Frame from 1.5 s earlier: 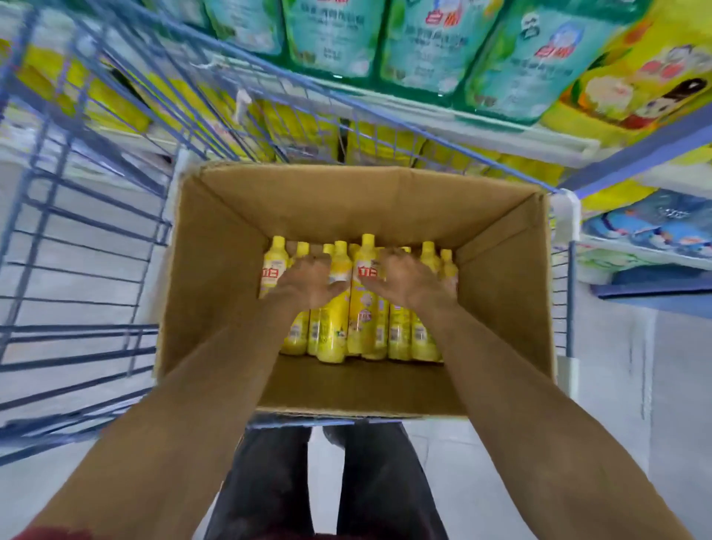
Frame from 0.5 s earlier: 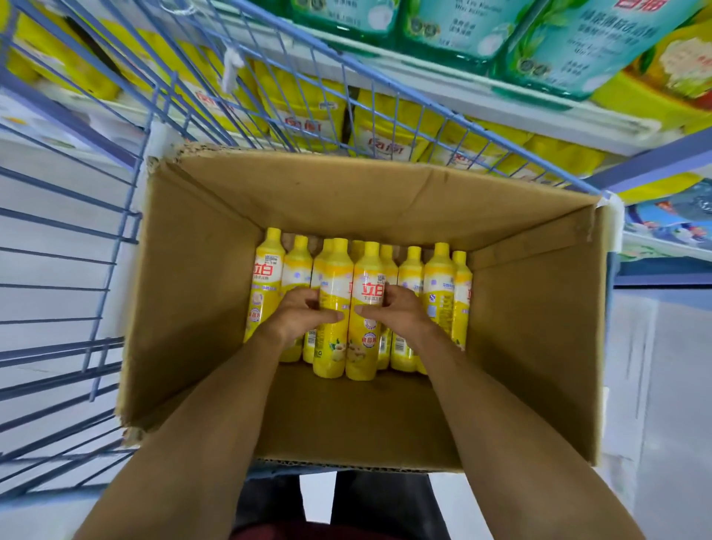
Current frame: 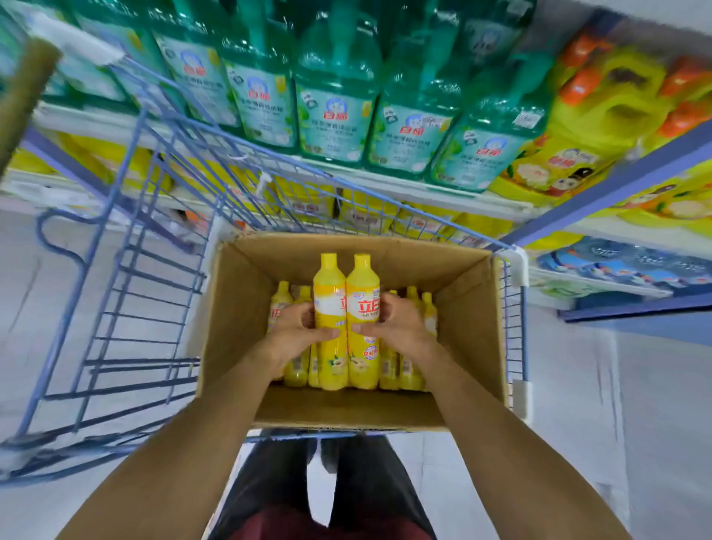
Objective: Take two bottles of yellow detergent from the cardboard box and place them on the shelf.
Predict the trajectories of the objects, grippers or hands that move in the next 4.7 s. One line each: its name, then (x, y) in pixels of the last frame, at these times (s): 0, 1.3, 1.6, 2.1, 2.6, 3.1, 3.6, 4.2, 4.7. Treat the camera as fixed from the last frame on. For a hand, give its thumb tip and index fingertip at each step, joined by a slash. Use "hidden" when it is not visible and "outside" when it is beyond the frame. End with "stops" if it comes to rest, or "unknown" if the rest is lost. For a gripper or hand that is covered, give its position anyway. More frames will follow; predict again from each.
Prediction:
yellow detergent bottle: (330, 323) hidden outside outside outside outside outside outside outside
yellow detergent bottle: (363, 323) hidden outside outside outside outside outside outside outside
left hand: (341, 335)/(333, 313) outside outside outside outside outside outside outside outside
right hand: (350, 329)/(363, 302) outside outside outside outside outside outside outside outside

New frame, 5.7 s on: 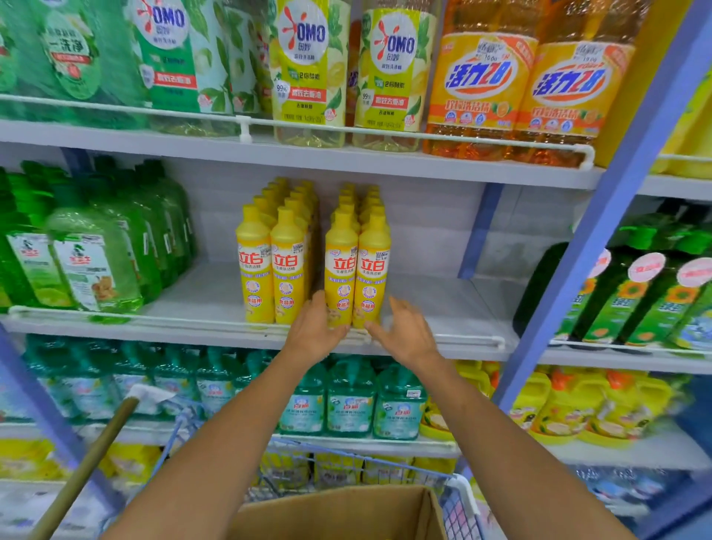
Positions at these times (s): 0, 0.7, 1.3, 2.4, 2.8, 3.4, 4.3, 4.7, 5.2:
yellow detergent bottle: hidden outside outside outside outside outside (305, 487) (335, 424) (407, 299)
yellow detergent bottle: hidden outside outside outside outside outside (341, 491) (372, 427) (444, 303)
left hand: (350, 327)/(333, 302) outside/(276, 492) outside outside outside outside (317, 495)/(316, 463) (352, 429)/(346, 392) (419, 309)/(399, 277)
right hand: (364, 322)/(381, 307) (309, 539)/(328, 477) outside outside outside outside (334, 499)/(343, 469) (368, 429)/(373, 399) (437, 308)/(439, 285)

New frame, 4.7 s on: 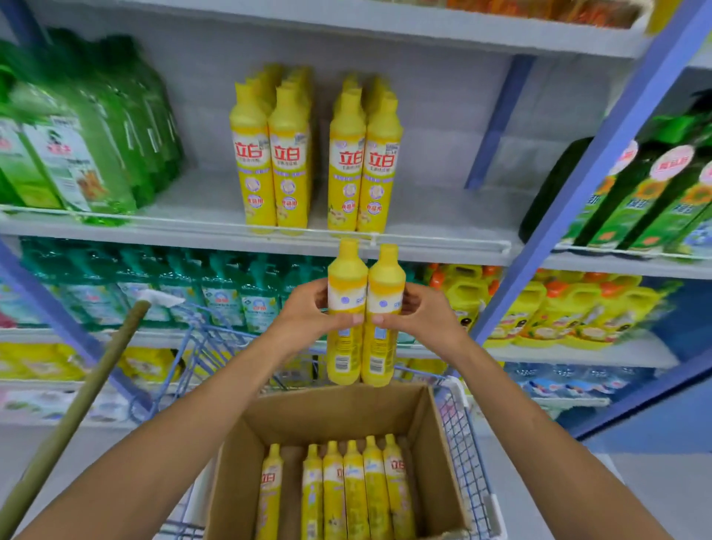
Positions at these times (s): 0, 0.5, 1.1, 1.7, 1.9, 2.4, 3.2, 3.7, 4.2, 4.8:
yellow detergent bottle: (346, 313) (424, 189) (443, 159) (440, 173) (440, 172) (437, 174) (436, 169) (437, 167) (435, 164) (428, 143)
yellow detergent bottle: (382, 316) (462, 192) (479, 158) (474, 172) (475, 170) (473, 173) (471, 169) (472, 166) (467, 167) (452, 150)
left hand: (363, 316)/(355, 285) (433, 202)/(412, 170) (453, 167)/(436, 146) (438, 217)/(429, 196) (445, 210)/(423, 192) (440, 217)/(422, 195) (443, 207)/(419, 187) (443, 203)/(421, 185) (439, 204)/(418, 187) (435, 181)/(413, 176)
right hand: (377, 318)/(382, 294) (451, 202)/(454, 179) (466, 164)/(471, 146) (459, 207)/(466, 189) (450, 200)/(470, 185) (455, 203)/(470, 185) (451, 185)/(466, 171) (448, 183)/(469, 174) (443, 205)/(458, 191) (429, 191)/(443, 181)

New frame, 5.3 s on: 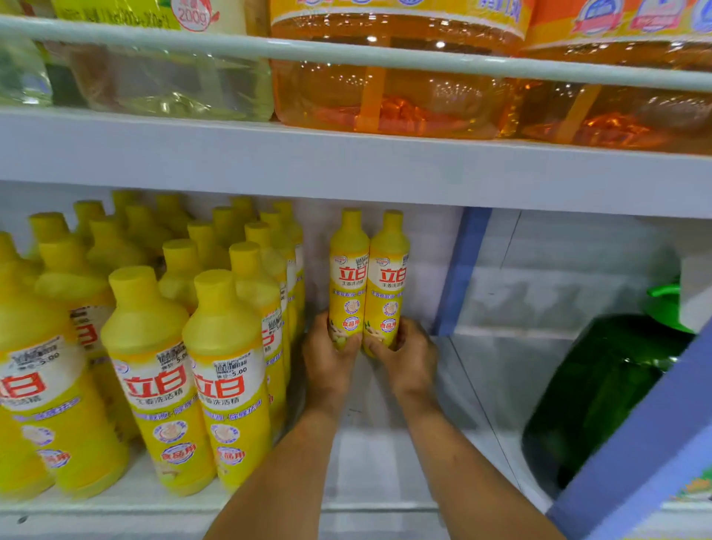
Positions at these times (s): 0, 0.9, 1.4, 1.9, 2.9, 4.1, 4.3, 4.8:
yellow detergent bottle: (348, 278) (348, 278) (347, 277) (345, 277) (351, 260) stops
yellow detergent bottle: (385, 282) (385, 280) (384, 279) (382, 277) (388, 260) stops
left hand: (365, 334)/(343, 317) (360, 336)/(341, 315) (361, 333)/(341, 315) (363, 338)/(337, 317) outside outside outside outside
right hand: (361, 338)/(385, 328) (362, 338)/(382, 324) (362, 338)/(383, 323) (363, 339)/(383, 326) outside outside outside outside

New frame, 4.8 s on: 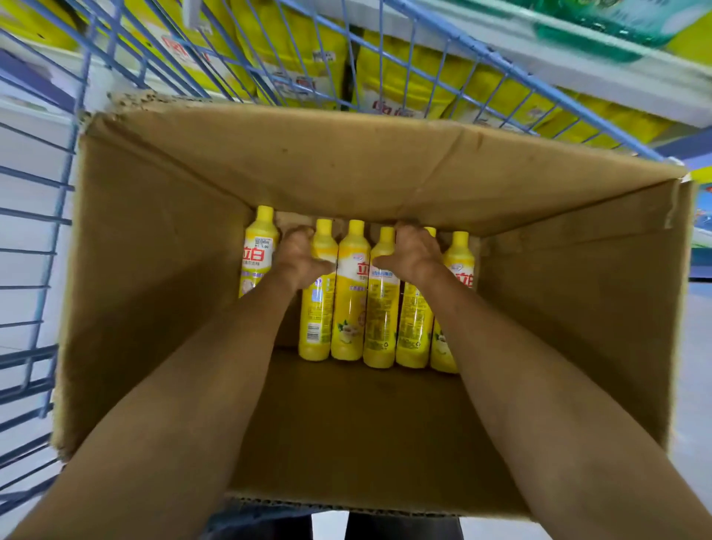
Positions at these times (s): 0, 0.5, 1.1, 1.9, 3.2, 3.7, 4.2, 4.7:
left hand: (337, 269)/(321, 245) (333, 313)/(317, 285) (352, 313)/(330, 262) unknown
right hand: (371, 264)/(396, 240) (356, 301)/(387, 264) (354, 292)/(380, 262) unknown

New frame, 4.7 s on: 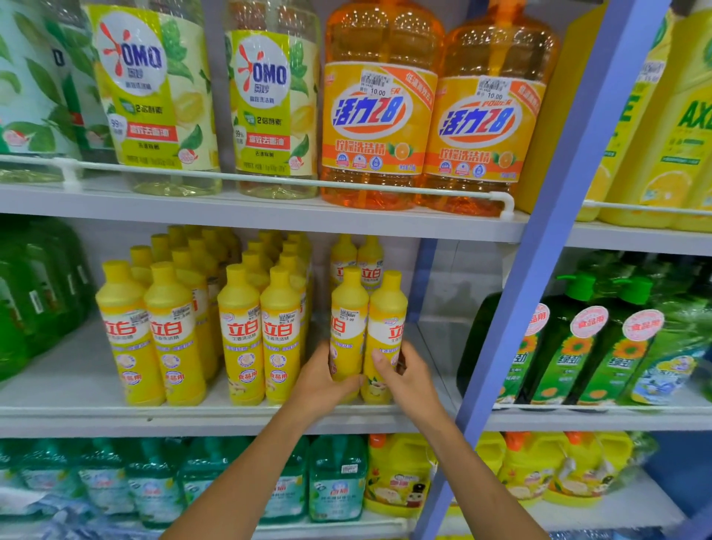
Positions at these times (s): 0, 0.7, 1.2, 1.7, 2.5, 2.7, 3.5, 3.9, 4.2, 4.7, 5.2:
yellow detergent bottle: (348, 333) (348, 332) (345, 309) (344, 296) (344, 290) (344, 289) (347, 294) (347, 294) (347, 294) (347, 294) hidden
yellow detergent bottle: (384, 337) (382, 335) (374, 311) (373, 297) (372, 292) (372, 291) (374, 295) (374, 295) (374, 295) (374, 295) hidden
left hand: (365, 378)/(349, 345) (358, 378)/(335, 356) (356, 345)/(338, 335) (356, 332)/(341, 321) (356, 330)/(338, 322) (355, 329)/(337, 321) (363, 391)/(342, 368) (291, 483)/(275, 424) outside/(111, 520) outside outside
right hand: (374, 356)/(379, 339) (371, 382)/(383, 360) (363, 345)/(374, 333) (362, 330)/(372, 320) (362, 327)/(372, 317) (362, 326)/(372, 317) (367, 374)/(381, 352) (306, 459)/(336, 406) outside/(185, 490) outside outside

